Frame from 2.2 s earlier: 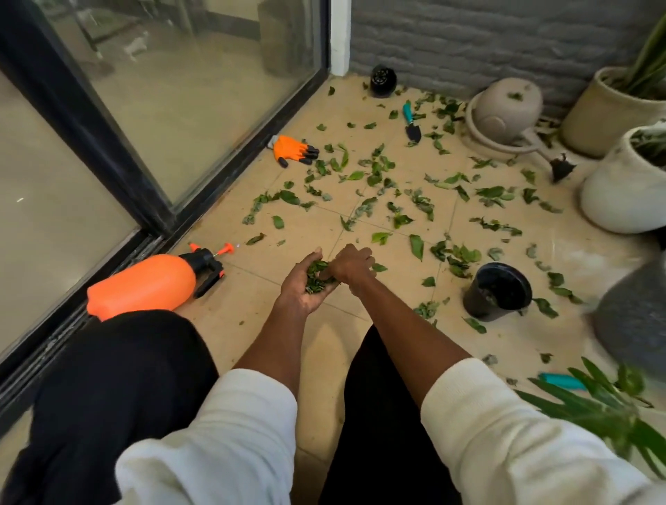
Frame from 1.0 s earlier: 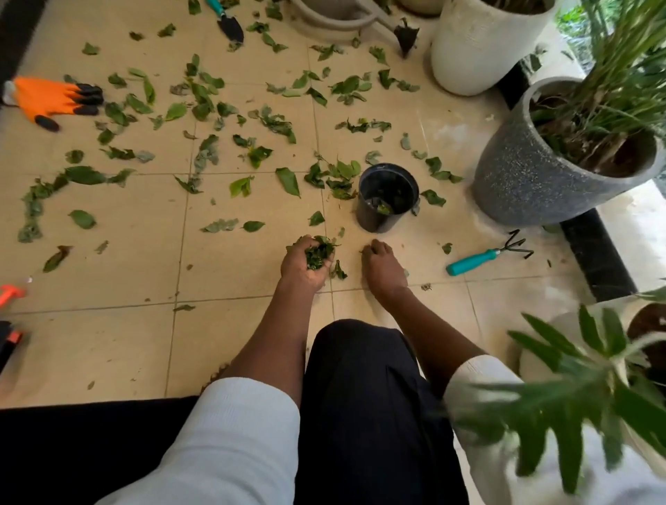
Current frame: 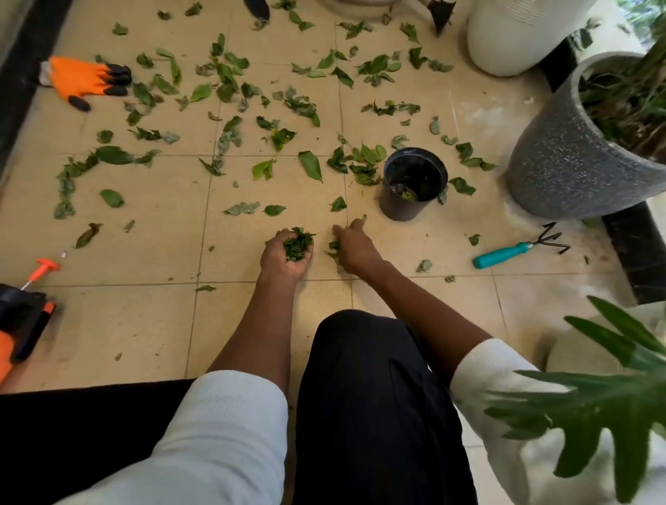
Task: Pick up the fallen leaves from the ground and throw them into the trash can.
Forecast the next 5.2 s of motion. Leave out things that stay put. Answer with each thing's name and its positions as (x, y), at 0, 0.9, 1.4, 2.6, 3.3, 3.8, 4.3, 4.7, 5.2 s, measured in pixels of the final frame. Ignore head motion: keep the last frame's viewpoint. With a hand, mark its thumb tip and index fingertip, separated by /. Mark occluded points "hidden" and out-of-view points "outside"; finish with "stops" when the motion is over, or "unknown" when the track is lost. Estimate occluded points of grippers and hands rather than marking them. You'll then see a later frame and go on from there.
bunch of green leaves: (298, 245) (300, 245) (300, 237) (342, 242) (311, 243) (362, 241) (396, 249) (391, 240) (362, 239)
left hand: (300, 236)/(294, 228) (304, 238)/(299, 232) (304, 231)/(299, 226) (346, 234)/(343, 229) (317, 235)/(310, 229) (365, 234)/(363, 228) (401, 243)/(393, 235) (399, 232)/(392, 224) (368, 231)/(363, 222)
right hand: (344, 252)/(337, 231) (351, 279)/(339, 263) (365, 240)/(357, 236) (421, 264)/(418, 262) (356, 261)/(349, 253) unknown

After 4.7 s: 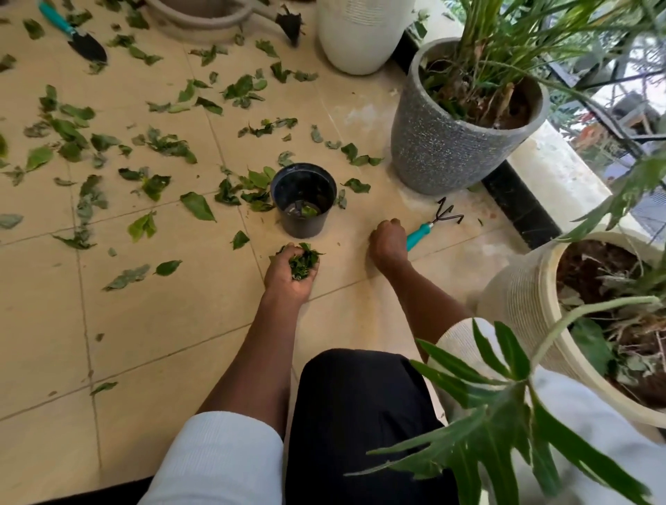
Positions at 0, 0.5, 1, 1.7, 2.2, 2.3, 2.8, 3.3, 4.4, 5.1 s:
bunch of green leaves: (303, 261) (273, 270) (279, 272) (253, 264) (240, 261) (241, 255) (241, 264) (245, 267) (167, 298) (102, 340)
small black plastic pot: (304, 199) (304, 199) (304, 199) (304, 199) (304, 199) (295, 205) (311, 203) (327, 228) (339, 224) (339, 224)
left hand: (306, 251)/(300, 245) (275, 261)/(269, 251) (281, 265)/(273, 253) (245, 231)/(258, 233) (250, 250)/(235, 242) (250, 243)/(234, 237) (250, 252)/(239, 241) (252, 255)/(242, 246) (170, 285)/(155, 277) (99, 325)/(80, 322)
right hand: (377, 233)/(378, 233) (333, 208)/(338, 195) (336, 242)/(333, 231) (257, 255)/(258, 249) (264, 213)/(259, 208) (294, 182)/(292, 183) (296, 205)/(299, 204) (330, 223)/(333, 211) (227, 249)/(229, 245) (161, 281)/(160, 278)

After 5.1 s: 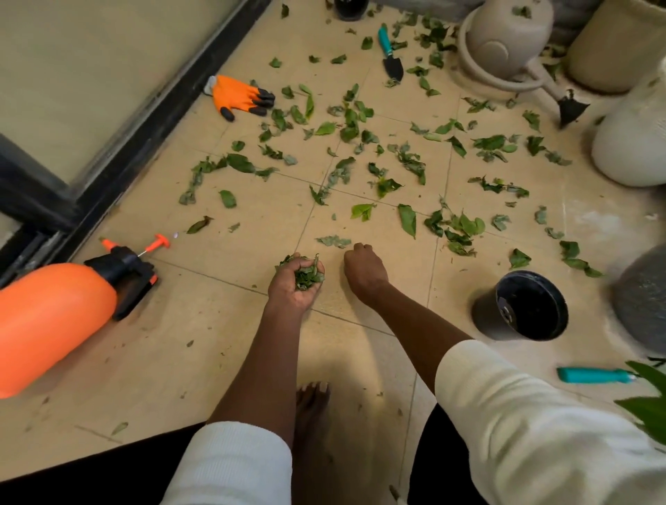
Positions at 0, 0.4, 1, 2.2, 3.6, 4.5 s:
bunch of green leaves: (307, 275) (290, 275) (268, 275) (221, 307) (175, 287) (174, 277)
left hand: (314, 265)/(302, 254) (297, 264)/(285, 254) (275, 262)/(262, 253) (223, 297)/(209, 287) (178, 272)/(164, 268) (172, 261)/(161, 256)
right hand: (356, 258)/(353, 254) (361, 255)/(360, 251) (312, 267)/(302, 250) (275, 338)/(261, 325) (226, 244)/(219, 241) (234, 234)/(237, 232)

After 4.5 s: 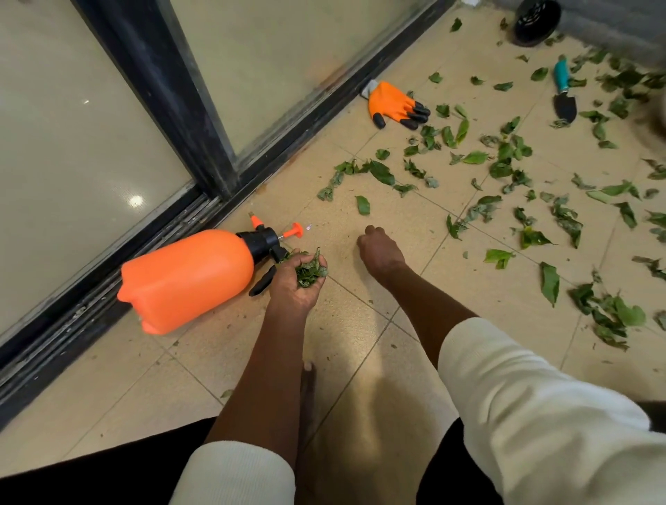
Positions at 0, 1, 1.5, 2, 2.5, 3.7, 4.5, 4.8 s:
bunch of green leaves: (309, 272) (343, 278) hidden hidden hidden hidden hidden hidden
left hand: (315, 259)/(304, 249) (347, 270)/(326, 245) unknown
right hand: (366, 244)/(366, 242) (356, 263)/(351, 251) unknown

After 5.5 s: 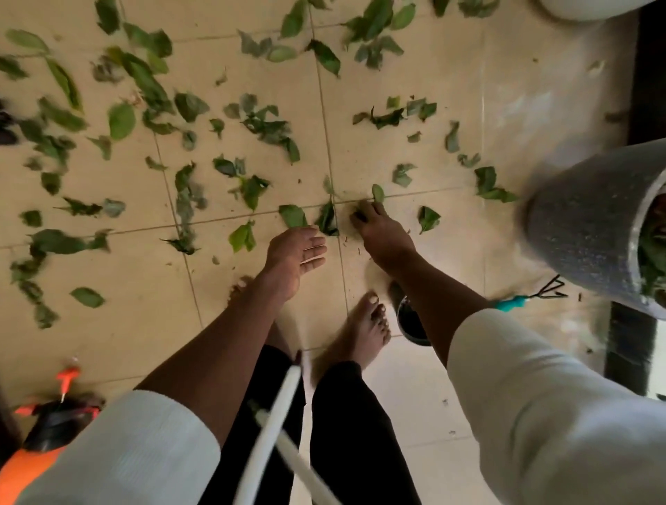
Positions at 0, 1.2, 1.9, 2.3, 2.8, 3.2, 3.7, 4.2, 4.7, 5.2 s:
bunch of green leaves: (361, 214) (312, 238) (281, 246) (314, 237) (339, 243) (336, 238) (339, 228) (343, 227) (353, 207) (387, 207)
small clump of green leaves: hidden hidden hidden (377, 216) (413, 218) (382, 232) (392, 235) (405, 208) (400, 185) (474, 179)
left hand: (314, 233)/(320, 234) (310, 222)/(315, 214) (283, 237)/(287, 225) (314, 206)/(323, 216) (343, 217)/(350, 225) (343, 214)/(348, 220) (344, 202)/(351, 209) (348, 201)/(353, 208) (359, 181)/(366, 188) (395, 181)/(399, 190)
right hand: (370, 232)/(357, 211) (311, 238)/(306, 236) (340, 228)/(326, 212) (380, 225)/(382, 208) (414, 222)/(411, 215) (386, 237)/(384, 219) (394, 242)/(395, 243) (413, 213)/(403, 198) (405, 191)/(402, 183) (471, 186)/(490, 184)

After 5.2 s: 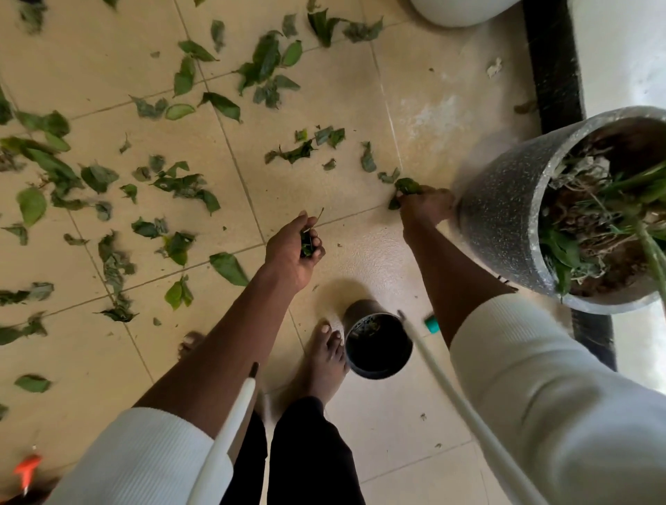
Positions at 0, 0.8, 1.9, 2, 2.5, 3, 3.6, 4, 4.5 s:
bunch of green leaves: (308, 243) (307, 237) (276, 233) (275, 232) (268, 229) (259, 233) (251, 234) (236, 237) (232, 229)
small clump of green leaves: (403, 192) (384, 207) (345, 177) (327, 172) (319, 160) (297, 168) (285, 199) (273, 171) (252, 181)
left hand: (310, 216)/(317, 223) (308, 210)/(316, 216) (276, 206)/(284, 211) (275, 204)/(283, 210) (266, 202)/(275, 208) (257, 206)/(267, 211) (247, 208)/(257, 212) (232, 211)/(242, 216) (227, 203)/(237, 207)
right hand: (400, 200)/(420, 193) (392, 209)/(388, 205) (352, 180)/(349, 173) (338, 173)/(330, 161) (321, 167)/(323, 157) (311, 183)/(309, 146) (293, 204)/(288, 187) (283, 183)/(283, 152) (265, 185)/(263, 179)

